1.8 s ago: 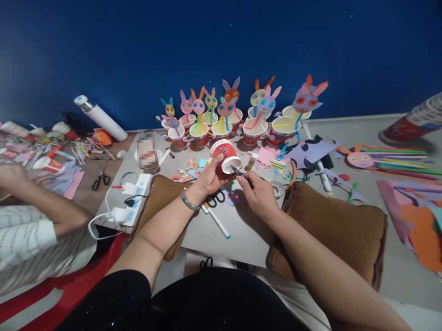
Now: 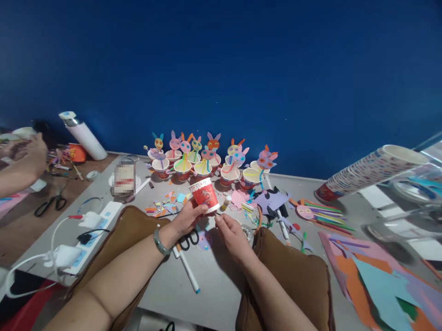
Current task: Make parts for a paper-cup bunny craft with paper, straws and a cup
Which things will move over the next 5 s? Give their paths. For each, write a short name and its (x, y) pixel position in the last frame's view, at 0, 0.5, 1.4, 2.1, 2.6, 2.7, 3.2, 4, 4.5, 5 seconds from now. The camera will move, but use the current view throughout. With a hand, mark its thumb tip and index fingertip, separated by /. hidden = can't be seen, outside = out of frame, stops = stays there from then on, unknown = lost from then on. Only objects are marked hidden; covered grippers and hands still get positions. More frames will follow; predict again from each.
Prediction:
red and white paper cup: (205, 196) (203, 198) (201, 201) (199, 199) (198, 200) (199, 201) (187, 196) (209, 212) (221, 208) (225, 206)
small dark thread snips: (218, 216) (220, 220) (217, 223) (212, 217) (211, 220) (210, 222) (214, 218) (222, 217) (224, 214) (222, 213)
left hand: (210, 206)/(210, 200) (213, 208)/(212, 204) (210, 212)/(209, 205) (208, 208)/(206, 203) (203, 205)/(204, 204) (203, 203)/(205, 205) (198, 201)/(195, 198) (213, 230)/(214, 211) (215, 229)/(205, 197) (210, 219)/(212, 213)
right hand: (216, 215)/(219, 228) (214, 219)/(218, 228) (214, 223)/(215, 225) (209, 221)/(213, 219) (207, 221)/(208, 225) (209, 219)/(210, 229) (210, 221)/(218, 227) (213, 220)/(220, 203) (218, 219)/(222, 214) (221, 218)/(223, 214)

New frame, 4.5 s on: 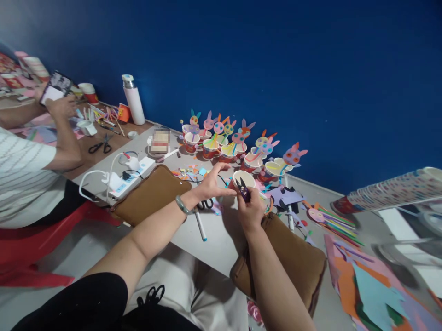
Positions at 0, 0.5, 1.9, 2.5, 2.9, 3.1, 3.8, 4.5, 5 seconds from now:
left hand: (236, 193)/(232, 168) (235, 184)/(236, 182) (236, 186)/(235, 182) (235, 186)/(233, 184) (240, 189)/(233, 183) (236, 188)/(236, 188) (235, 187)/(235, 188) (239, 189)/(232, 176) (238, 187)/(235, 186)

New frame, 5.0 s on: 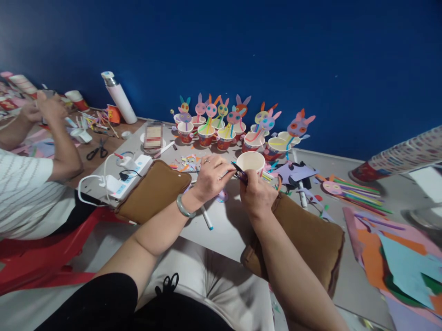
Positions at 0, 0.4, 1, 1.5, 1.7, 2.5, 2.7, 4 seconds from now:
red and white paper cup: (251, 165) (249, 165) (252, 165) (249, 165) (250, 166) (234, 173) (231, 171) (233, 183)
small dark thread snips: (240, 174) (239, 174) (240, 173) (237, 174) (237, 175) (237, 175) (243, 174) (256, 171)
left hand: (237, 171)/(234, 170) (235, 170)/(231, 172) (235, 173)/(233, 171) (234, 171)/(230, 171) (232, 168)/(229, 168) (227, 179)/(232, 168) (225, 173)/(226, 169) (243, 189)/(235, 183)
right hand: (241, 176)/(244, 177) (241, 177)/(243, 177) (242, 175)/(244, 177) (243, 177)/(242, 179) (243, 177)/(243, 179) (233, 179)/(236, 177) (237, 174)/(242, 169) (247, 169)/(251, 175)

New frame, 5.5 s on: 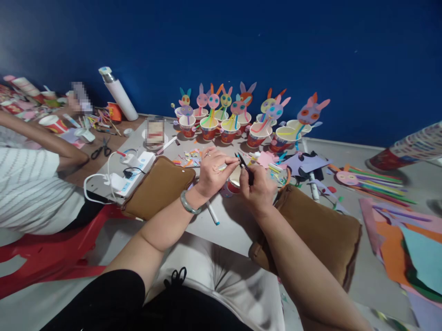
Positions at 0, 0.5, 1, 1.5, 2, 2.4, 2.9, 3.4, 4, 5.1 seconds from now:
red and white paper cup: (236, 180) (236, 180) (236, 180) (236, 180) (236, 180) (238, 182) (243, 176) (244, 172) (248, 172) (252, 162)
small dark thread snips: (245, 167) (245, 166) (245, 167) (245, 165) (270, 158) (258, 164) (266, 162) (267, 160) (272, 160) (276, 159)
left hand: (240, 162)/(238, 163) (241, 161)/(237, 164) (239, 161)/(236, 162) (240, 162)/(236, 165) (241, 172)/(241, 177) (229, 152)/(233, 159) (229, 149)/(235, 153) (270, 233)/(261, 228) (178, 218)/(169, 220) (243, 169)/(241, 146)
right hand: (242, 171)/(243, 169) (242, 171)/(243, 169) (241, 171)/(242, 170) (244, 169)/(245, 168) (259, 159)/(267, 162) (245, 170)/(255, 167) (252, 167)/(260, 164) (256, 166)/(262, 164) (256, 164)/(266, 162) (260, 162)/(269, 163)

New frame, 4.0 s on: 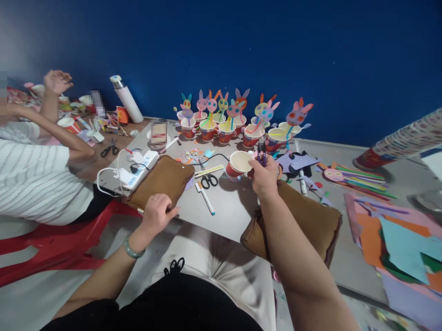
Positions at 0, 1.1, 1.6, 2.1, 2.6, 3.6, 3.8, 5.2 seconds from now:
red and white paper cup: (239, 165) (241, 156) (233, 159) (223, 152) (220, 151) (220, 152) (220, 152) (219, 156)
small dark thread snips: (262, 156) (266, 155) (263, 151) (241, 156) (236, 160) (236, 161) (236, 160) (236, 164)
left hand: (179, 207)/(171, 210) (235, 164)/(235, 145) (234, 174)/(238, 155) (229, 160)/(224, 138) (228, 160)/(225, 138) (228, 163)/(225, 143) (227, 163)/(225, 145) (223, 153)/(222, 155)
right hand: (249, 160)/(257, 159) (251, 159)/(260, 159) (254, 153)/(256, 160) (243, 158)/(238, 164) (234, 162)/(236, 166) (234, 162)/(236, 167) (234, 162)/(236, 167) (231, 164)/(235, 167)

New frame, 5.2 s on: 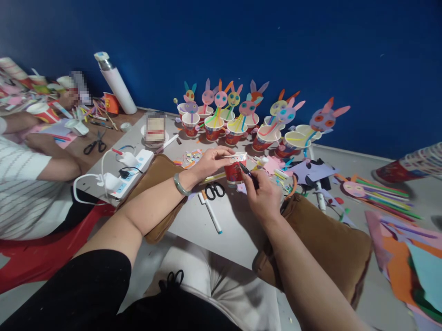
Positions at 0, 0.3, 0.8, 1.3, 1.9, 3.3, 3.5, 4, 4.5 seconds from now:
left hand: (235, 161)/(233, 162) (236, 161)/(232, 162) (237, 161)/(234, 163) (236, 162)/(235, 163) (235, 163)/(234, 165) (235, 166)/(235, 169) (235, 167)/(236, 169) (237, 167)/(239, 167) (240, 170)/(241, 166)

